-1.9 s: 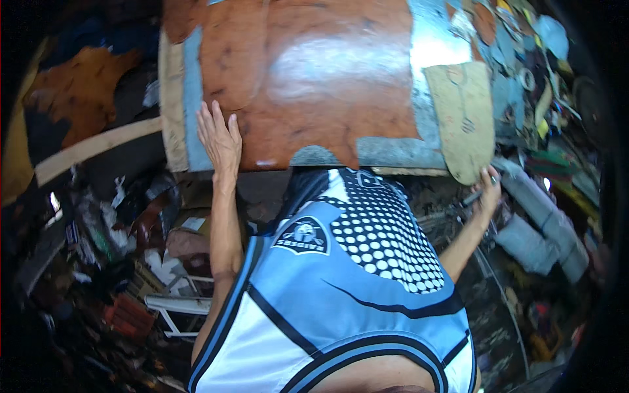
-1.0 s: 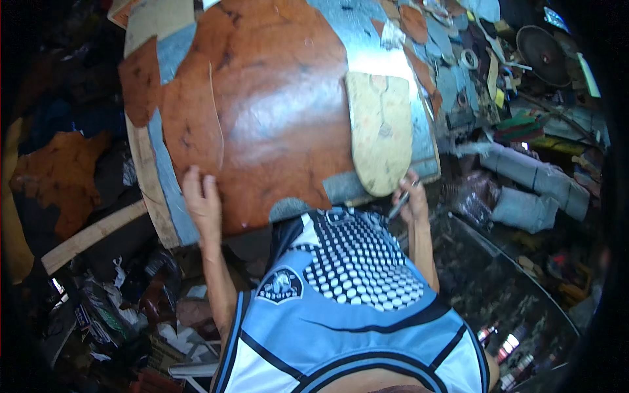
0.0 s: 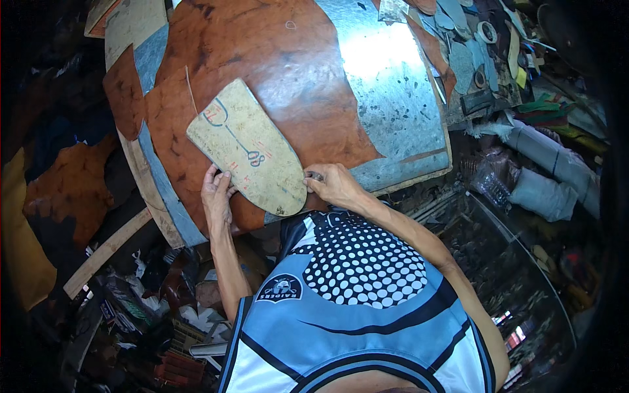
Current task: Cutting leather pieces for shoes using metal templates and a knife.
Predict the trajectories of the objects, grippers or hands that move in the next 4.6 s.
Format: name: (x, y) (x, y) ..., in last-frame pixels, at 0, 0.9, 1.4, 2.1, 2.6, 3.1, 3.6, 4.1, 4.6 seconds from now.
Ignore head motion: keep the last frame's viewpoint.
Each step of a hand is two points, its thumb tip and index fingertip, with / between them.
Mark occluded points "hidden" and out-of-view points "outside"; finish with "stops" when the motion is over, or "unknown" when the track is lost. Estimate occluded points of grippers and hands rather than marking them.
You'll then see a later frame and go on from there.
beige arch-shaped metal template: (249, 149) (252, 142) (293, 116) (292, 111) (294, 107) (282, 109) (181, 127) (260, 144) (275, 137)
metal cutting knife: (313, 177) (307, 175) (345, 153) (383, 194) (381, 189) (380, 185) (321, 185) (329, 174) hidden
left hand: (227, 170)/(220, 161) (228, 157)/(225, 151) (264, 126)/(255, 114) (258, 106)/(239, 76) unknown
right hand: (307, 182)/(307, 176) (305, 179)/(309, 169) (338, 157)/(343, 148) (330, 177)/(345, 144) (322, 177)/(345, 139) (324, 176)/(340, 137) (309, 190)/(310, 174) (320, 176)/(316, 168) (338, 170)/(332, 151)

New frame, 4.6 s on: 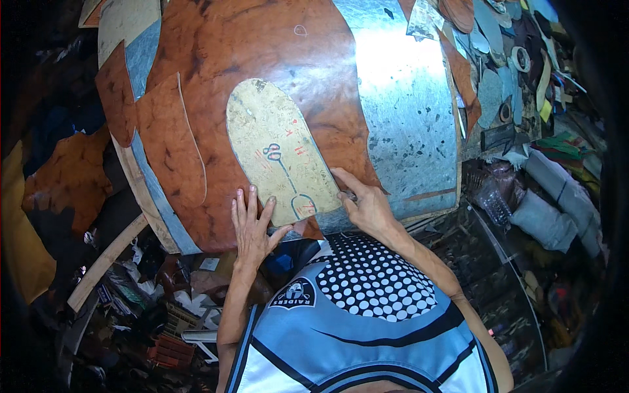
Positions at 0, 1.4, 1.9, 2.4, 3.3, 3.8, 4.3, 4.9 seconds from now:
beige arch-shaped metal template: (280, 153) (297, 143) (284, 158) (300, 151) (300, 153) (303, 154) (303, 154) (301, 144)
left hand: (288, 229)/(272, 198) (291, 221)/(284, 188) (285, 223)/(275, 187) (286, 223)/(272, 185) (284, 213)/(277, 183) (288, 208)/(280, 177) (287, 208)/(280, 177) (281, 215)/(275, 187)
right hand: (343, 197)/(338, 176) (355, 198)/(352, 167) (338, 233)/(330, 197) (348, 213)/(344, 181) (357, 196)/(354, 168) (351, 202)/(356, 168) (349, 201)/(356, 169) (348, 205)/(349, 173)

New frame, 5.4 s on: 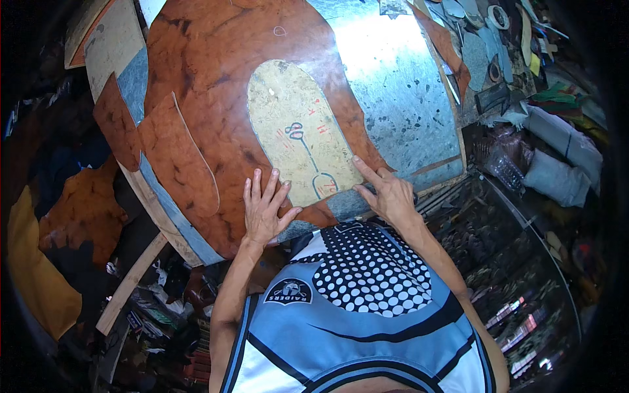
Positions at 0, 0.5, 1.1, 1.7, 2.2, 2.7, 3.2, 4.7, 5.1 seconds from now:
metal cutting knife: hidden hidden hidden hidden hidden (359, 228) (283, 150) (277, 126) (281, 145)
left hand: (298, 210)/(287, 184) (299, 205)/(291, 179) (295, 200)/(287, 175) (300, 194)/(292, 172) (304, 190)/(296, 168) (308, 108)/(295, 101) (343, 90)/(326, 78) (297, 115)/(300, 94) (281, 112)/(296, 100)
right hand: (359, 190)/(356, 159) (362, 186)/(361, 154) (361, 181)/(358, 151) (363, 174)/(359, 145) (367, 166)/(362, 138) (353, 218)/(355, 198) (280, 157)/(282, 135) (274, 129)/(283, 119) (281, 153)/(283, 138)

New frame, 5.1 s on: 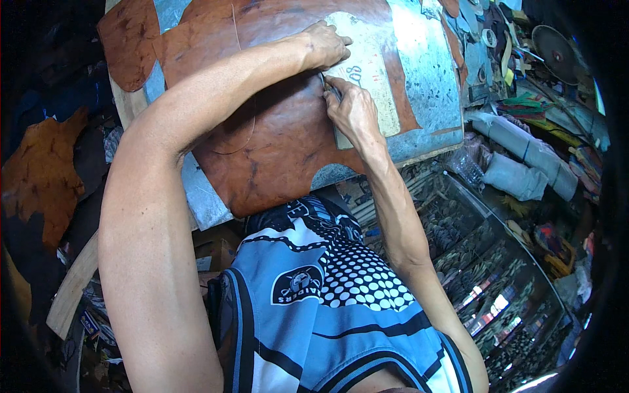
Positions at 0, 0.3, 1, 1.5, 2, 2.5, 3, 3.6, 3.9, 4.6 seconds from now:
metal cutting knife: (329, 87) (338, 109) (372, 173) (370, 143) (345, 143) (338, 143) (354, 141) (380, 132) (389, 133) (402, 122)
left hand: (322, 64)/(336, 58) (324, 63)/(339, 57) (324, 56)/(325, 52) (337, 98)/(344, 65) (317, 84)/(324, 42) (316, 68)/(330, 33) (321, 69)/(331, 44) (359, 110)/(353, 51) stops
right hand: (330, 93)/(330, 82) (337, 114)/(337, 102) (371, 181)/(372, 166) (376, 144)/(367, 136) (361, 142)/(345, 138) (352, 144)/(338, 139) (370, 136)/(357, 132) (392, 132)/(381, 128) (399, 133)/(388, 129) (415, 119)/(405, 117)

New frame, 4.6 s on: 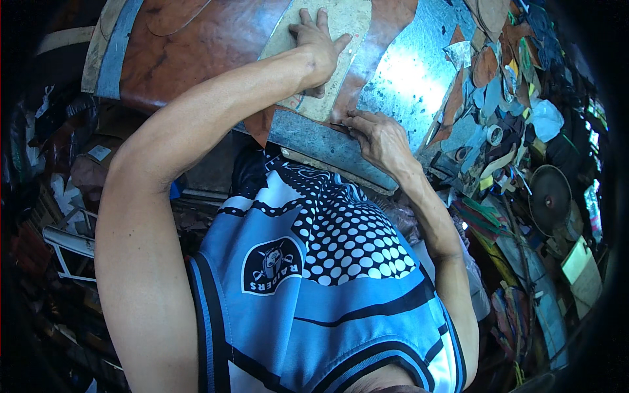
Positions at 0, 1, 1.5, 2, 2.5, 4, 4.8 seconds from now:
metal cutting knife: (341, 125) outside outside outside outside (323, 156) (331, 144)
left hand: (313, 91)/(348, 33) (319, 87)/(348, 46) stops
right hand: (357, 131)/(347, 122) outside outside outside outside (322, 154)/(328, 148) (322, 138)/(343, 128)

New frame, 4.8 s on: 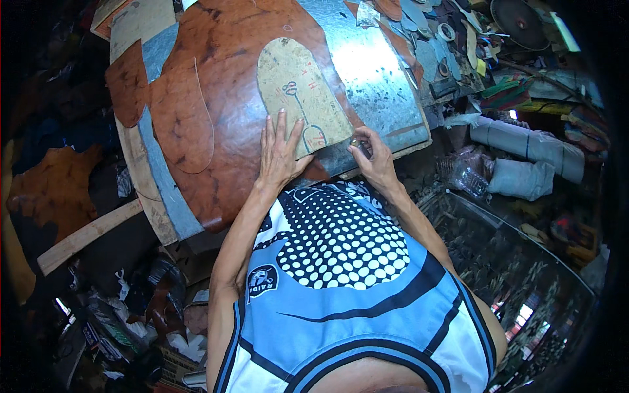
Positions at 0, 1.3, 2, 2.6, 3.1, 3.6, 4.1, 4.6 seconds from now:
beige arch-shaped metal template: (300, 96) (208, 140) stops
metal cutting knife: (360, 146) (360, 141) (351, 144) (380, 121) (365, 138) (364, 136) (401, 117) (358, 106)
arch-shaped brown leather piece: hidden (294, 90) (305, 108) (342, 110) (322, 103) (323, 102) (362, 72) (312, 83)
stack of brown leather cutouts: (127, 84) (127, 84) (127, 84) (127, 84) (130, 80) (109, 58) (215, 0) (325, 81)
left hand: (310, 156)/(300, 119) (313, 140)/(309, 120) (282, 107)/(305, 107) (199, 158)/(196, 164) (144, 96)/(124, 106) (111, 83)/(108, 77) (186, 41)/(181, 32) (285, 105)/(272, 101)
right hand: (352, 148)/(357, 130) (351, 138)/(352, 125) (340, 136)/(342, 110) (357, 92)/(355, 93) (351, 112)/(350, 114) (350, 111)/(347, 110) (395, 93)/(390, 90) (346, 87)/(342, 77)

